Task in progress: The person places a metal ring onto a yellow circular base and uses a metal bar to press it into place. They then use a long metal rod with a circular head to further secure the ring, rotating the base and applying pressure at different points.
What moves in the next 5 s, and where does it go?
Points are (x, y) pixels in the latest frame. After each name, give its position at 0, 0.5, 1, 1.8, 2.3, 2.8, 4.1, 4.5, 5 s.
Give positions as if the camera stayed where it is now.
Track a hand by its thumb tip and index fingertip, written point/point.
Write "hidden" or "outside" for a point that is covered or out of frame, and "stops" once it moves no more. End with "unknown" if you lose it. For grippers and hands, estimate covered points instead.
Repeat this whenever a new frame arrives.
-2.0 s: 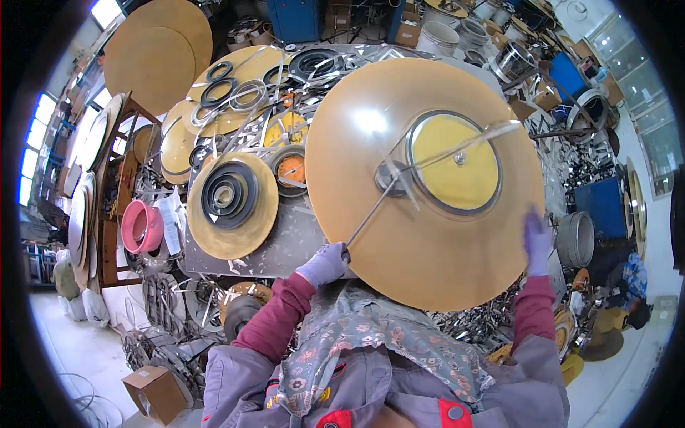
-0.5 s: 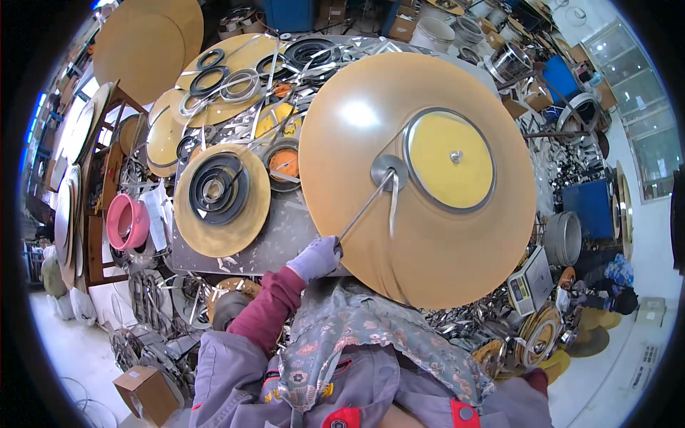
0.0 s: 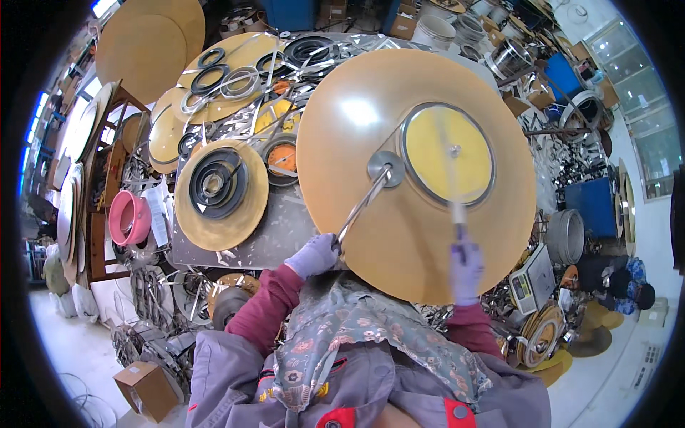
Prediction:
metal rod with circular head: (364, 203) (356, 194) (359, 224) (360, 227) (368, 219) (359, 219) (364, 216) (366, 211) (365, 206)
flat metal bar: (454, 182) (449, 164) (188, 196) (189, 154) (302, 97) (522, 198) (435, 139) stops
thin metal strip: hidden hidden hidden (209, 151) (274, 131) (320, 123) stops
left hand: (336, 247)/(335, 248) (335, 246)/(336, 246) (348, 259)/(347, 255) (343, 273)/(343, 269) (343, 273)/(338, 270) (337, 265)/(334, 263) (337, 264)/(335, 262) (342, 259)/(337, 259) (339, 255)/(333, 255)
right hand: (461, 252)/(468, 231) (451, 234)/(458, 212) (248, 185)/(245, 171) (211, 137)/(204, 137) (342, 94)/(335, 92) (528, 238)/(531, 232) (444, 181)/(450, 172) (442, 170)/(451, 163) (442, 170)/(450, 163)

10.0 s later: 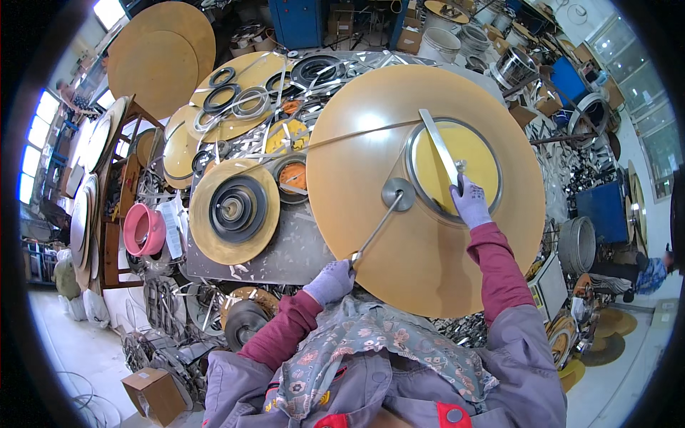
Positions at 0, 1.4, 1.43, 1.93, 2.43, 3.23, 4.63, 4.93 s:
flat metal bar: (441, 151) (440, 150) (440, 150) (439, 151) (440, 151) (439, 151) (447, 156) (468, 181)
right hand: (453, 186)/(461, 181) (452, 186)/(460, 178) (452, 187)/(459, 178) (451, 187)/(460, 177) (452, 187)/(459, 179) (451, 188)/(459, 178) (460, 196)/(468, 183) (475, 194)/(476, 187)

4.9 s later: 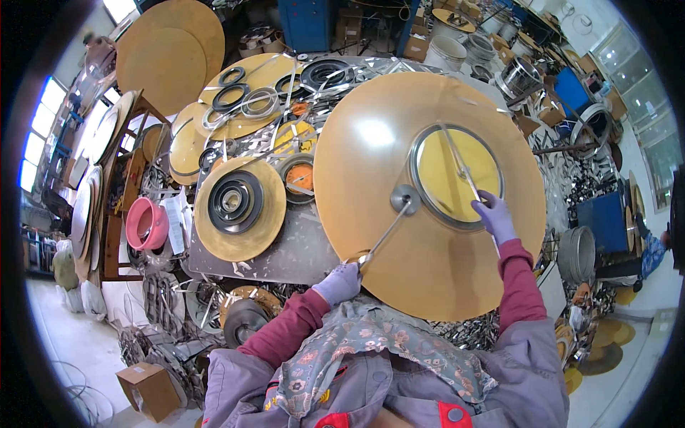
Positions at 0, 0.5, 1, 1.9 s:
metal rod with circular head: (387, 230) (381, 224) (386, 253) (389, 237)
flat metal bar: (472, 187) (491, 147) (229, 146) (491, 123)
thin metal strip: hidden hidden (245, 155) (362, 125)
left hand: (360, 275)/(354, 275) (360, 270)/(356, 271) (376, 287)/(372, 282) (363, 281)/(357, 280)
right hand: (478, 200)/(480, 193) (479, 153)/(473, 148) (264, 151)/(258, 146) (498, 127)/(495, 117)

